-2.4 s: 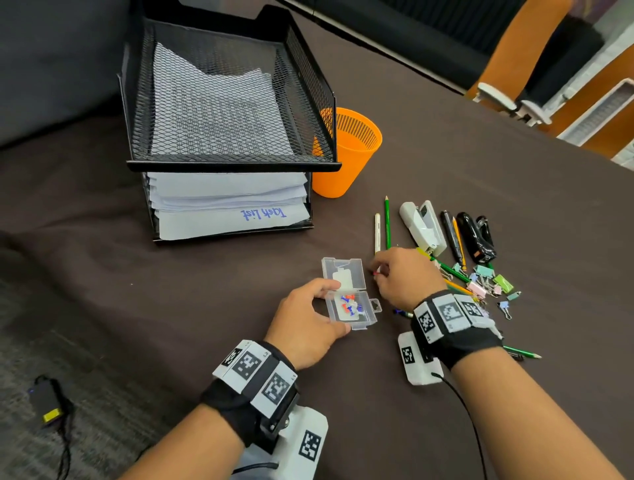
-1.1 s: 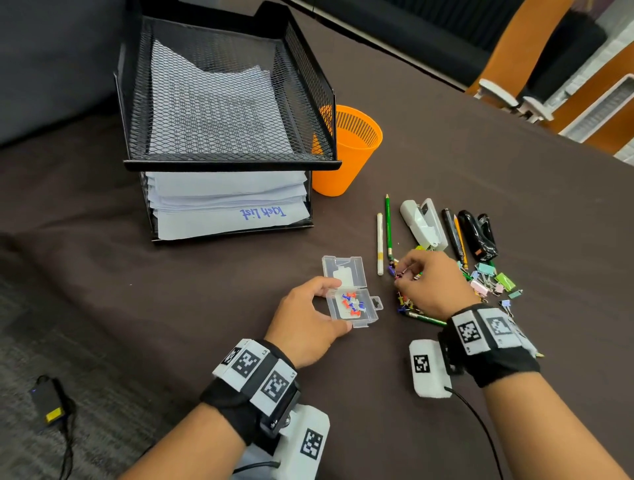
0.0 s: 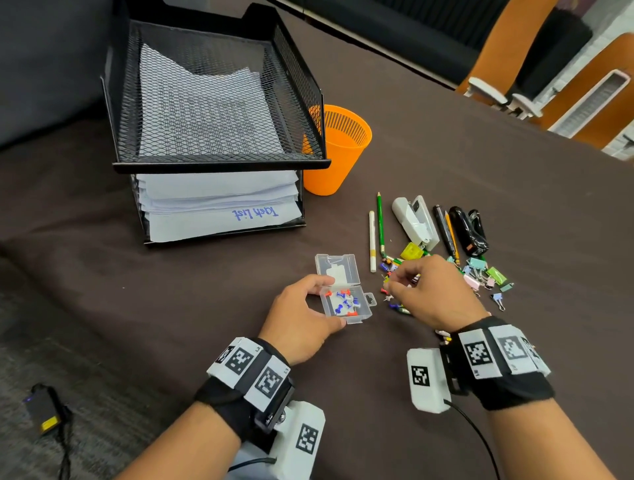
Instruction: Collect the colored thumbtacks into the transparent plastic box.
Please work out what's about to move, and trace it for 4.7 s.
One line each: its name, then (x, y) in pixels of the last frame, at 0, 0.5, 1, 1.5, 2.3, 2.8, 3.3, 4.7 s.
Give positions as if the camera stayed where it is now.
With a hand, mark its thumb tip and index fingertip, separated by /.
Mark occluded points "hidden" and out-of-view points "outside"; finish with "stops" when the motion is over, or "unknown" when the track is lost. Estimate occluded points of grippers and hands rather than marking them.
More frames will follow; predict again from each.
right hand: (385, 282)/(391, 291) (390, 299)/(390, 299) (400, 294)/(396, 301) (373, 290)/(371, 296) (381, 277)/(380, 283) (376, 280)/(379, 282) (386, 278)/(389, 278) (395, 285)/(394, 284)

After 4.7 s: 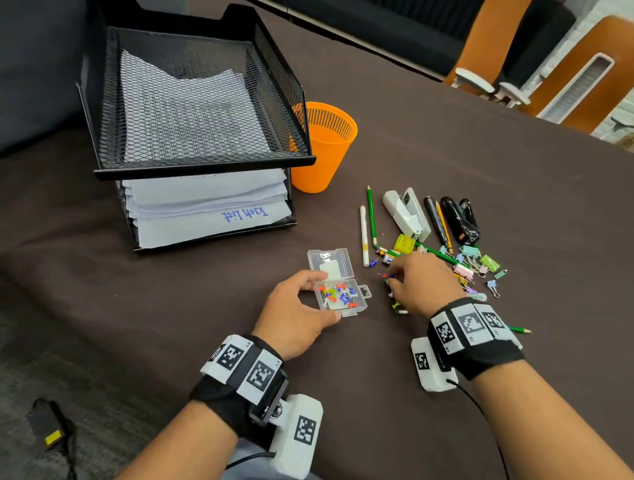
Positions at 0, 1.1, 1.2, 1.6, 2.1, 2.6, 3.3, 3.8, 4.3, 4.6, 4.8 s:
transparent plastic box: (337, 286) (336, 286) (337, 286) (338, 283) (285, 245) (333, 279) (334, 282) (337, 283) (333, 278) (337, 282) (341, 284)
left hand: (341, 315)/(331, 275) (341, 316)/(331, 276) (342, 317)/(332, 276) (341, 315)/(334, 272) (289, 273)/(277, 234) (331, 311)/(329, 268) (334, 312)/(329, 271) (339, 313)/(334, 270) (337, 309)/(329, 267) (338, 312)/(332, 270) (340, 314)/(336, 271)
right hand: (389, 278)/(387, 277) (391, 281)/(387, 279) (388, 278)/(384, 279) (343, 277)/(344, 278) (302, 304)/(305, 296) (359, 262)/(362, 263) (404, 289)/(394, 285) (342, 277)/(346, 276) (370, 323)/(370, 320) (378, 296)/(377, 301) (366, 259)/(365, 264)

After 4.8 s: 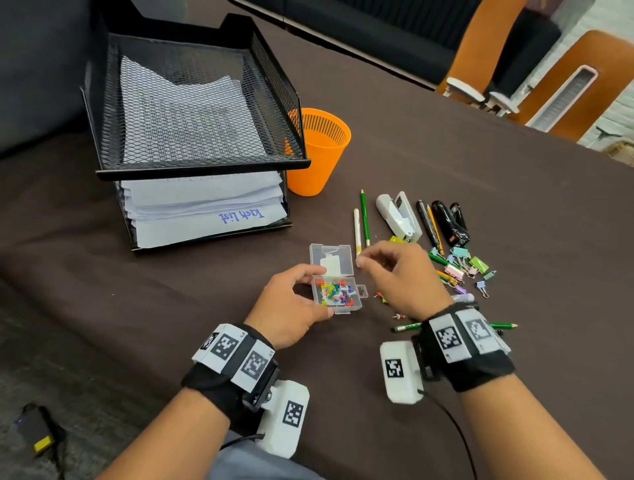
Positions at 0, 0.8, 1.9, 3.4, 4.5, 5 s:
right hand: (359, 259)/(358, 264) (369, 267)/(368, 267) (361, 271)/(360, 272) (402, 293)/(393, 291) (350, 268)/(353, 264) (390, 255)/(390, 258)

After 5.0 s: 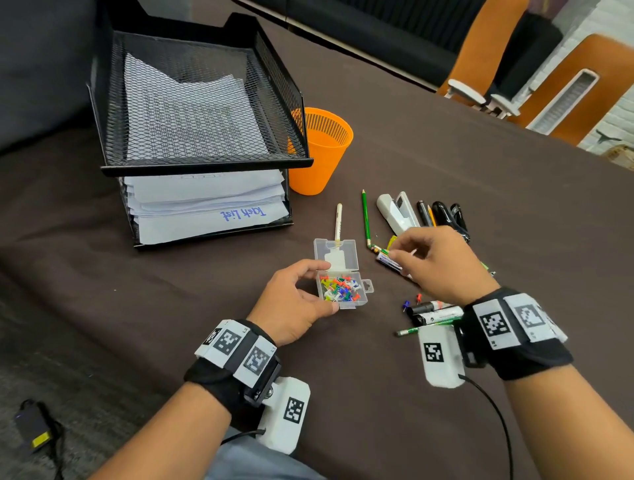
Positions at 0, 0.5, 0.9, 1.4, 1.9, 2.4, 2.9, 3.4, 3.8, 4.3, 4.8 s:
transparent plastic box: (340, 277) (339, 277) (340, 278) (339, 278) (339, 278) (337, 280) (333, 283) (341, 301) (397, 344) (421, 368) (413, 382)
left hand: (338, 308)/(334, 267) (336, 309)/(333, 268) (338, 309)/(335, 268) (338, 309)/(334, 269) (338, 308)/(334, 267) (338, 310)/(335, 269) (334, 314)/(334, 274) (342, 336)/(338, 282) (399, 403)/(406, 349) (437, 428)/(436, 367) (424, 421)/(426, 393)
right hand: (391, 254)/(391, 257) (409, 309)/(401, 306) (404, 307)/(401, 301) (377, 280)/(378, 276) (419, 298)/(417, 294) (377, 282)/(377, 281) (353, 304)/(352, 294) (391, 324)/(392, 314) (463, 362)/(453, 339) (525, 414)/(467, 368) (423, 424)/(428, 388)

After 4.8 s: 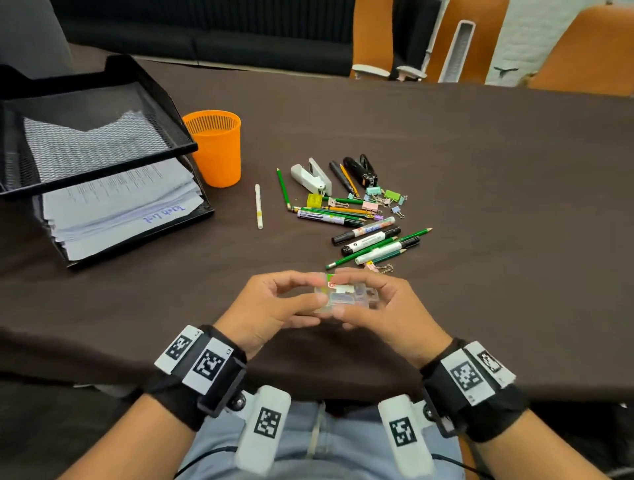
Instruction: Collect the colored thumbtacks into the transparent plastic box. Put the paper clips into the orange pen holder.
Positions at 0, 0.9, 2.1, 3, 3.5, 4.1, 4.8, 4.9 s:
transparent plastic box: (344, 296) (346, 299) (287, 275) stops
orange pen holder: (215, 148) (215, 148) (215, 148) (267, 166) (302, 227) (329, 246) (343, 164) (348, 155)
pink binder clip: (372, 266) (372, 266) hidden hidden (370, 266) (391, 233) hidden hidden
left hand: (323, 298)/(327, 282) (331, 321)/(333, 297) (236, 185)/(224, 174) (297, 177)/(215, 113) (338, 242)/(275, 164) (352, 276)/(324, 182) (365, 167)/(335, 107) (369, 156)/(340, 100)
right hand: (334, 308)/(333, 282) (336, 313)/(333, 285) (241, 169)/(241, 173) (289, 156)/(295, 158) (358, 271)/(374, 267) (392, 235)/(401, 238) (395, 191)/(398, 187) (387, 193)/(393, 188)

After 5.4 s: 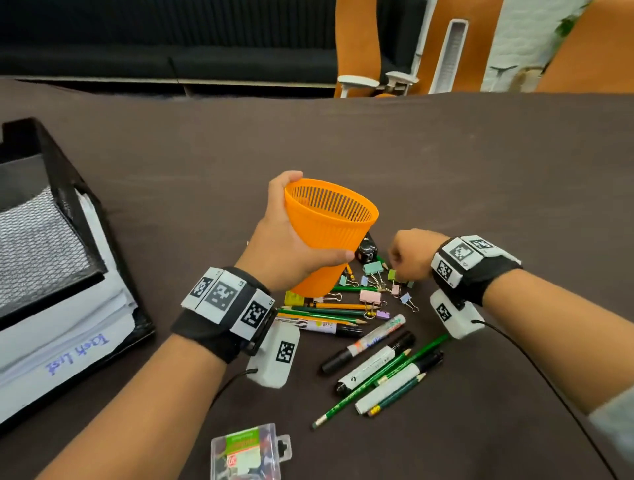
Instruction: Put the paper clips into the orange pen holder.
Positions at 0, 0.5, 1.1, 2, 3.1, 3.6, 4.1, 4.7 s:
orange pen holder: (328, 235) (334, 305) (304, 376) (354, 404) (301, 390) (325, 383) (305, 368) (314, 380)
lime green binder clip: (391, 274) (397, 302) (423, 289) hidden hidden hidden hidden hidden
left hand: (353, 255)/(304, 173) (368, 326)/(309, 218) (336, 402)/(272, 257) (378, 442)/(337, 288) (332, 427)/(288, 278) (347, 420)/(319, 295) (329, 407)/(298, 282) (340, 414)/(309, 289)
right hand: (398, 273)/(401, 274) (404, 303)/(403, 298) (420, 295)/(432, 290) (424, 331)/(415, 325) (378, 321)/(389, 311) (399, 315)/(402, 316) (376, 311)/(375, 314) (377, 329)/(397, 321)

